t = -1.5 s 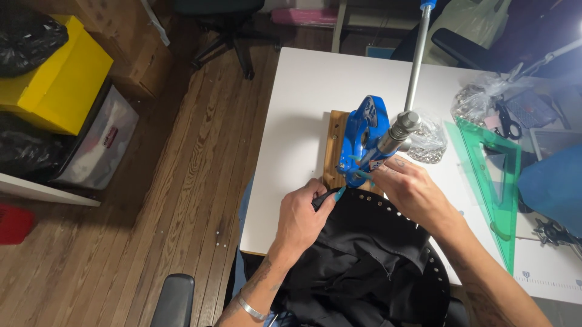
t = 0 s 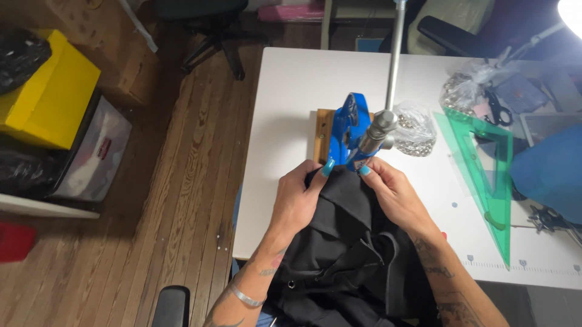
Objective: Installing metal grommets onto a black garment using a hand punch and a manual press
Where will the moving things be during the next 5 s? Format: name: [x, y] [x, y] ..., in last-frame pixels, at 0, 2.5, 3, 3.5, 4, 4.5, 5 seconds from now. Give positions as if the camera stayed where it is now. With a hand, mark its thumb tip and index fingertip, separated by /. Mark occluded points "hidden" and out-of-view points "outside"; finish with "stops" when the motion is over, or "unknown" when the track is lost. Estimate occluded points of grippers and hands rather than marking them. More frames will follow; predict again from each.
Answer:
black garment with grommets: [347, 247] [346, 256] [337, 250] [348, 257] [350, 263] [350, 264] [349, 270]
left hand: [326, 169]/[325, 179] [344, 177]/[343, 166] [312, 174]/[307, 186] [320, 191]/[317, 199] [315, 196]/[311, 203] [313, 197]/[309, 205] [311, 201]/[311, 198]

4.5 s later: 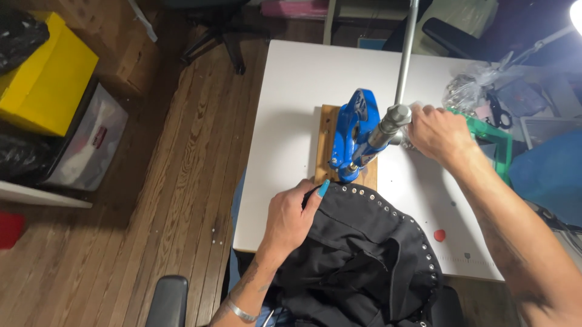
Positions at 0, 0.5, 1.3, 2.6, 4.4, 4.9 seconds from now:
black garment with grommets: [356, 257] [355, 264] [357, 260] [348, 243] [350, 250] [348, 249]
left hand: [322, 190]/[317, 198] [319, 194]/[318, 192] [323, 190]/[318, 195] [333, 161]/[331, 175] [358, 168]/[355, 157] [354, 170]/[353, 160]
right hand: [412, 121]/[420, 116] [408, 116]/[424, 116] [358, 178]/[365, 168] [370, 161]/[369, 176] unknown

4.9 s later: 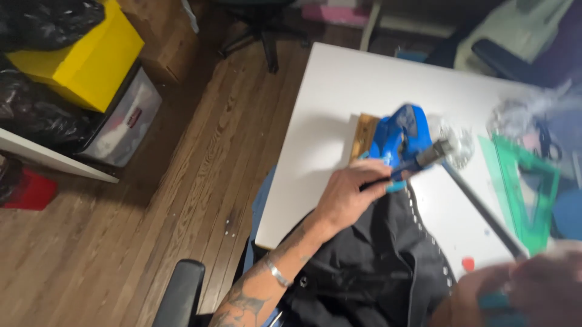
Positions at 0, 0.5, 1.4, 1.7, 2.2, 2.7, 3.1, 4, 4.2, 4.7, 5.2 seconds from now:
black garment with grommets: [375, 263] [382, 265] [377, 256] [375, 273] [374, 277] [386, 284] [382, 282] [382, 274] [383, 275] [377, 279] [384, 281]
left hand: [390, 184]/[390, 174] [390, 187]/[395, 175] [366, 184]/[360, 192] [387, 217]/[388, 208] [374, 214]/[371, 207] [362, 199]/[366, 203] [351, 195]/[361, 197] [354, 193]/[361, 199] [353, 194]/[359, 200] [366, 205]/[363, 199] [390, 211]/[396, 211]

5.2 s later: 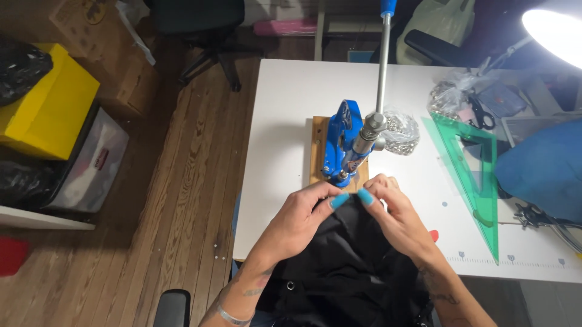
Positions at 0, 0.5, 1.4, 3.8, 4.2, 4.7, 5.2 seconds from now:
black garment with grommets: [347, 263] [345, 250] [341, 255] [344, 252] [344, 241] [347, 243] [354, 264]
metal press lever with blue grip: [384, 56] [384, 56] [384, 56] [396, 68] [387, 62] stops
left hand: [338, 198]/[346, 198] [322, 166]/[323, 182] [325, 171]/[324, 168] [340, 177]/[344, 170] [311, 178]/[310, 157] [311, 165]/[314, 184] [326, 208]/[318, 210]
right hand: [365, 196]/[365, 208] [357, 164]/[353, 182] [354, 167]/[352, 184] outside [374, 148]/[375, 154] [377, 165]/[380, 181] [408, 131]/[415, 133]

